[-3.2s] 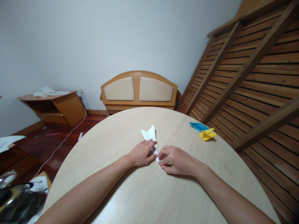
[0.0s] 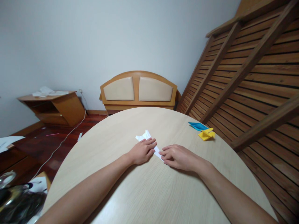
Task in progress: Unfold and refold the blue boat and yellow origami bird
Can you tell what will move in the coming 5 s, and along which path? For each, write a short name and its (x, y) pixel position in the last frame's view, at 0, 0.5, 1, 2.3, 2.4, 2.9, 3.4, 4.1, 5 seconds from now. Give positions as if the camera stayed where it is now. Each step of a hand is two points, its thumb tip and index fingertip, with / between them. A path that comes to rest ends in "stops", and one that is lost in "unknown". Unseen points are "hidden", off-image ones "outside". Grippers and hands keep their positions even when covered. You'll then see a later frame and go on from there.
white folded paper sheet: (152, 144) (154, 149) (154, 147) (158, 148) (158, 148) (158, 149) (154, 142) (152, 142) (142, 141)
left hand: (154, 150)/(159, 145) (154, 149)/(158, 145) (153, 147)/(155, 142) (153, 148)/(156, 148) (155, 148)/(157, 148) (155, 148)/(157, 146) (158, 155)/(159, 155) (158, 156)/(157, 156) (156, 156)/(163, 146)
right hand: (163, 161)/(162, 166) (173, 166)/(174, 173) (173, 164)/(176, 169) (163, 151)/(162, 150) (162, 151)/(162, 151) (163, 151)/(160, 153) (166, 148)/(165, 149) (165, 147)/(163, 148) (162, 150)/(158, 151)

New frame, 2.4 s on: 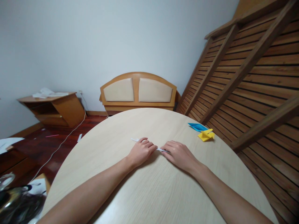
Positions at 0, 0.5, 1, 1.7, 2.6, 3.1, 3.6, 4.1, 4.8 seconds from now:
white folded paper sheet: (158, 149) (158, 150) (154, 143) (152, 143) (142, 142) (142, 141) (153, 145) (153, 144) (150, 142)
left hand: (155, 149)/(157, 149) (155, 149)/(157, 147) (158, 156)/(159, 156) (157, 157)/(157, 157) (156, 157)/(163, 147) (156, 155)/(156, 144) (159, 156)/(157, 144) (159, 156)/(157, 143) (146, 145)/(143, 138)
right hand: (162, 152)/(162, 152) (162, 152)/(160, 154) (166, 149)/(165, 150) (165, 148)/(163, 149) (162, 151)/(158, 152) (161, 154)/(154, 149) (167, 168)/(166, 153) (170, 153)/(175, 151) (155, 159)/(156, 144)

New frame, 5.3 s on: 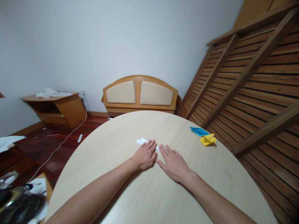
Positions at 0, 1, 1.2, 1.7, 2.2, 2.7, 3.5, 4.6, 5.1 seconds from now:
white folded paper sheet: (143, 142) (158, 147) (161, 143) (180, 130) (184, 130) (185, 132) (185, 132) (167, 134) (154, 143)
left hand: (157, 153)/(157, 144) (158, 154)/(158, 140) (158, 154)/(158, 139) (157, 154)/(157, 140) (158, 154)/(158, 143) (158, 155)/(158, 145) (159, 159)/(159, 146) (157, 154)/(157, 139) (156, 149)/(154, 152)
right hand: (157, 160)/(159, 147) (168, 151)/(164, 150) (173, 146)/(168, 144) (192, 142)/(187, 136) (192, 145)/(186, 141) (176, 146)/(174, 140) unknown

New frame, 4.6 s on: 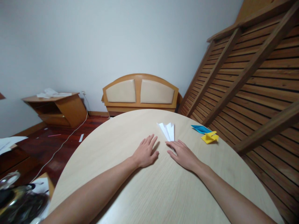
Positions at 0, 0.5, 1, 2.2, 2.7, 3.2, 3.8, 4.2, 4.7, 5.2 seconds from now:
white folded paper sheet: (168, 133) (154, 141) (158, 140) (161, 143) (163, 150) (165, 152) (166, 155) (163, 152) (167, 153) (147, 139)
left hand: (158, 153)/(158, 138) (157, 148)/(155, 151) (159, 157)/(161, 146) (167, 171)/(171, 171) (149, 136)/(142, 126) (150, 136)/(145, 128) (146, 132)/(145, 138) (143, 131)/(143, 137) (160, 149)/(162, 137) (150, 143)/(148, 144)
right hand: (168, 151)/(164, 144) (167, 150)/(161, 146) (170, 148)/(167, 141) (176, 139)/(176, 131) (176, 139)/(178, 127) (177, 136)/(175, 137) (177, 134)/(179, 138) (175, 137)/(175, 139) (177, 139)/(177, 137) (209, 139)/(211, 135)

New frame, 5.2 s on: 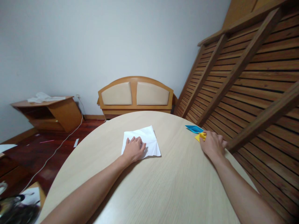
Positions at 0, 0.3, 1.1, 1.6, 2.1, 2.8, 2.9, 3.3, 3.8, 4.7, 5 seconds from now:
yellow origami bird: (200, 136) (183, 133) (155, 145) (156, 146) (160, 149) (156, 149) (157, 149) (157, 149) (157, 149) (156, 150) (158, 154)
left hand: (145, 144)/(144, 145) (154, 147)/(154, 144) (159, 153)/(159, 145) (160, 156)/(158, 148) (159, 157)/(160, 151) (154, 147)/(154, 147) (155, 147)/(155, 148) (156, 149)/(158, 149) (156, 149)/(157, 151) (153, 147)/(155, 149) (154, 150)/(156, 150)
right hand: (202, 137)/(203, 134) (187, 131)/(185, 131) (162, 146)/(159, 139) (161, 144)/(163, 138) (161, 145)/(163, 139) (161, 148)/(161, 145) (160, 150)/(159, 148) (157, 151)/(157, 151) (159, 150)/(158, 151) stops

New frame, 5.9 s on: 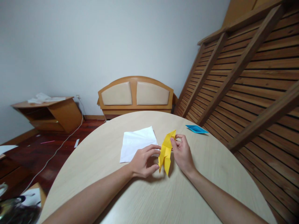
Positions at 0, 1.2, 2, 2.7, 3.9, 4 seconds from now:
yellow origami bird: (166, 152) (159, 144) (158, 144) (157, 144) (159, 152) (158, 151)
left hand: (160, 167)/(164, 156) (156, 147)/(154, 145) (155, 149)/(156, 145) (148, 143)/(151, 141) (152, 148)/(155, 147) (153, 149)/(156, 149)
right hand: (171, 138)/(173, 138) (162, 146)/(164, 134) (161, 152)/(164, 132) (165, 144)/(166, 140) (164, 147)/(160, 148) (166, 145)/(162, 145)

